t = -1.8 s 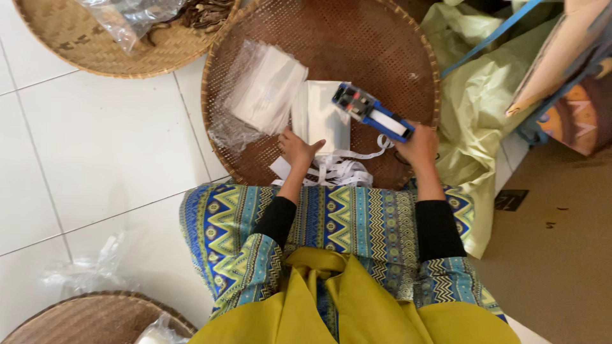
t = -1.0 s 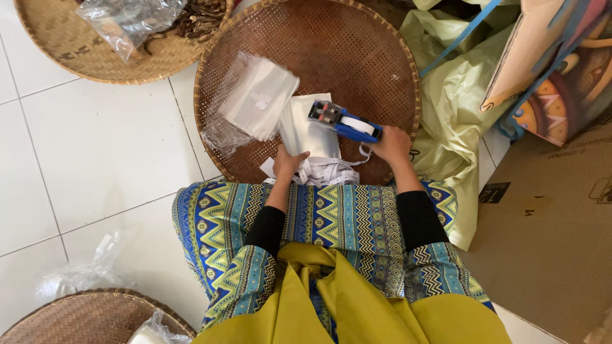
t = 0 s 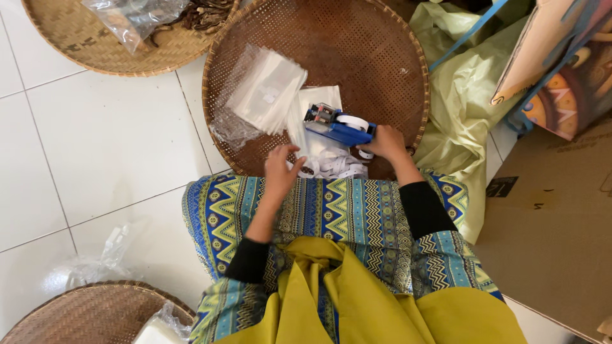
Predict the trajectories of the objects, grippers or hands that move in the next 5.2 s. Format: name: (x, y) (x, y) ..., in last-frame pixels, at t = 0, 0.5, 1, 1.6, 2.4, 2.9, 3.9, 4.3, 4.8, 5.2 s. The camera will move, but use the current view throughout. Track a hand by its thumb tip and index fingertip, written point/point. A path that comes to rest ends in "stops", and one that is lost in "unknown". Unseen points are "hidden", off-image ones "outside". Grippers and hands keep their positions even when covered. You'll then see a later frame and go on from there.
blue price label gun: (339, 126) (352, 127) (352, 127) (352, 127) (352, 127) (352, 127) (349, 129) (348, 128) (346, 123) (372, 113)
left hand: (305, 158)/(296, 150) (219, 157)/(218, 156) (238, 74)/(231, 75) (258, 104)/(256, 102) (227, 125)/(224, 127) (263, 150)/(257, 149) (316, 193)/(306, 193) (314, 183)/(318, 166) (309, 134)/(293, 136) (305, 131)/(297, 138)
right hand: (357, 150)/(373, 138) (430, 192)/(445, 174) (568, 113)/(570, 115) (572, 191)/(575, 191) (440, 156)/(432, 151) (463, 202)/(455, 200) (384, 152)/(393, 138) (364, 147)/(377, 121) (350, 145)/(358, 125) (369, 136)/(379, 124)

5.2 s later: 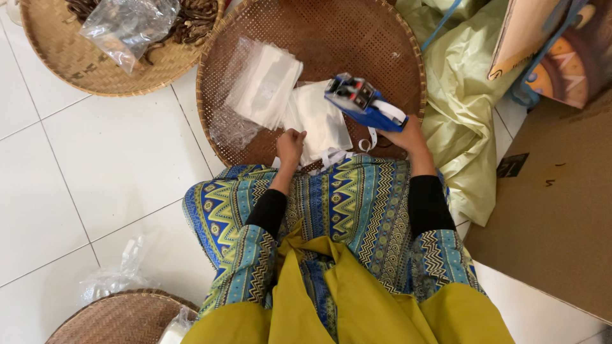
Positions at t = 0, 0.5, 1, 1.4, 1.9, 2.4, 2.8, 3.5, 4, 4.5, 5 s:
blue price label gun: (365, 103) (348, 115) (356, 121) (355, 118) (359, 119) (351, 119) (360, 120) stops
clear plastic bag: hidden (322, 121) (302, 97) (268, 85) hidden hidden hidden hidden hidden hidden hidden
clear plastic bag: hidden hidden hidden hidden hidden (328, 124) (328, 124) (268, 86) (270, 89) hidden hidden
left hand: (308, 128)/(300, 136) (309, 133)/(304, 140) (282, 114)/(282, 117) (241, 82)/(230, 79) (312, 131)/(303, 137) (308, 131)/(304, 140) (307, 131)/(304, 136) (238, 78)/(235, 82) (316, 141)/(299, 145) (310, 134)/(305, 143) (305, 131)/(306, 132)
right hand: (371, 127)/(381, 113) (369, 130)/(378, 119) (379, 140)/(390, 128) (376, 141)/(390, 132) (378, 140)/(387, 128) (378, 136)/(381, 122) (390, 137)/(395, 126) (379, 141)/(387, 130) (381, 141)/(384, 126) (385, 142)/(390, 126) (386, 145)/(393, 130)

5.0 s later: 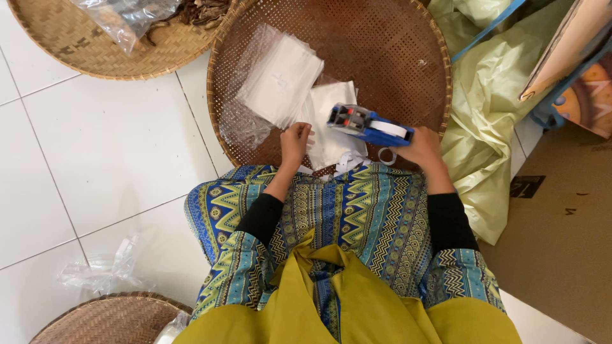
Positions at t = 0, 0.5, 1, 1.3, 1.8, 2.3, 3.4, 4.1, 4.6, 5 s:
clear plastic bag: (333, 120) (317, 95) (281, 75) (279, 79) hidden hidden hidden hidden hidden hidden
clear plastic bag: hidden hidden hidden hidden (332, 120) (334, 119) (279, 81) hidden hidden hidden
left hand: (309, 127)/(310, 128) (292, 109)/(294, 110) (257, 77)/(249, 74) (320, 124)/(302, 127) (315, 127)/(312, 135) (313, 126)/(313, 127) (329, 142)/(310, 139) (319, 134)/(314, 139) (309, 128)/(304, 132) (311, 129)/(299, 129)

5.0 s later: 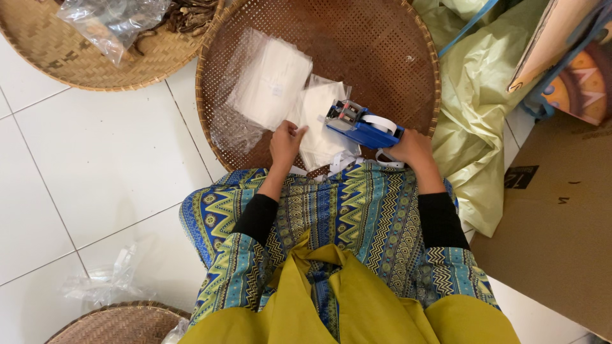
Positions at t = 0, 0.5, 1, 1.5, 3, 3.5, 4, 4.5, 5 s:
blue price label gun: (363, 125) (363, 123) (360, 124) (362, 118) (365, 118) (365, 110) stops
stack of labelled plastic bags: (271, 83) (271, 83) (271, 83) (271, 83) (271, 83) (269, 83) (256, 83) (269, 84) (269, 84)
clear plastic bag: (323, 115) (323, 113) (265, 80) (269, 83) hidden hidden hidden hidden hidden
clear plastic bag: hidden hidden hidden (325, 119) (286, 91) (279, 86) hidden hidden hidden
left hand: (305, 129)/(294, 131) (298, 120)/(297, 117) (243, 83)/(232, 76) (305, 139)/(298, 139) (308, 129)/(300, 114) (316, 97)/(306, 82) (294, 112)/(284, 90) (308, 129)/(285, 133) (324, 134)/(294, 110)
right hand: (384, 150)/(396, 141) (381, 150)/(396, 140) (378, 150)/(391, 140) (380, 139)/(394, 129) (383, 142)/(399, 135) (380, 137)/(398, 132) stops

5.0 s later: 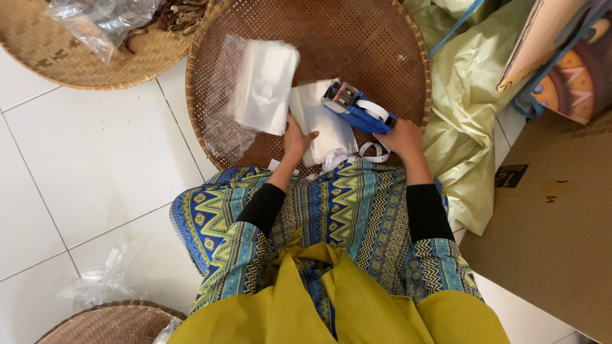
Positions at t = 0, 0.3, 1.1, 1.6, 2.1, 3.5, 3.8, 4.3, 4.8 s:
blue price label gun: (359, 107) (360, 108) (352, 116) (355, 121) (349, 122) (353, 124) (353, 124) (352, 124) (358, 120)
stack of plain plastic bags: (322, 121) (328, 118) (315, 110) (315, 110) (315, 110) (315, 110) (315, 110) (314, 110) (321, 110)
clear plastic bag: hidden hidden hidden (322, 114) (326, 114) (265, 82) (263, 82) hidden hidden
left hand: (319, 132)/(288, 108) (320, 125)/(303, 95) (300, 119)/(281, 106) (293, 117)/(288, 121) (296, 118)/(291, 121) (257, 106)/(251, 99) (293, 135)/(266, 126) (291, 126)/(268, 121) (312, 135)/(292, 127)
right hand: (374, 135)/(393, 131) (373, 135)/(392, 129) (370, 139)/(388, 134) (369, 146)/(384, 136) (361, 150)/(378, 136) (365, 151)/(378, 138) (366, 152)/(380, 139) (367, 152)/(381, 142) (371, 149)/(383, 137)

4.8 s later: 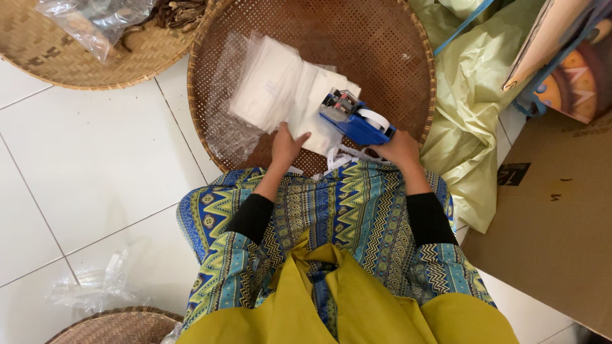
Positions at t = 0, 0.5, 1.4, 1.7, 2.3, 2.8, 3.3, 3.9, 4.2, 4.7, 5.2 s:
blue price label gun: (357, 118) (358, 116) (357, 117) (366, 123) (364, 127) (364, 127) (368, 128) (362, 126) stops
clear plastic bag: hidden hidden (331, 114) (331, 112) (275, 81) (270, 87) hidden hidden hidden hidden hidden
clear plastic bag: hidden hidden hidden hidden hidden hidden (330, 116) (332, 115) (328, 112) (272, 86) (269, 88)
left hand: (311, 134)/(290, 126) (305, 131)/(289, 129) (306, 125)/(302, 130) (302, 120)/(301, 120) (251, 105)/(256, 105) (290, 113)/(275, 105) (305, 127)/(299, 132) (303, 120)/(300, 126) (301, 120)/(296, 123) (244, 96)/(245, 98) (309, 127)/(288, 115)
right hand: (370, 147)/(381, 135) (371, 147)/(383, 134) (375, 138)/(389, 129) (384, 147)/(396, 135) (382, 149)/(392, 139) (382, 150)/(393, 138) (381, 154)/(393, 140) (377, 150)/(390, 138) (374, 150)/(387, 139) stops

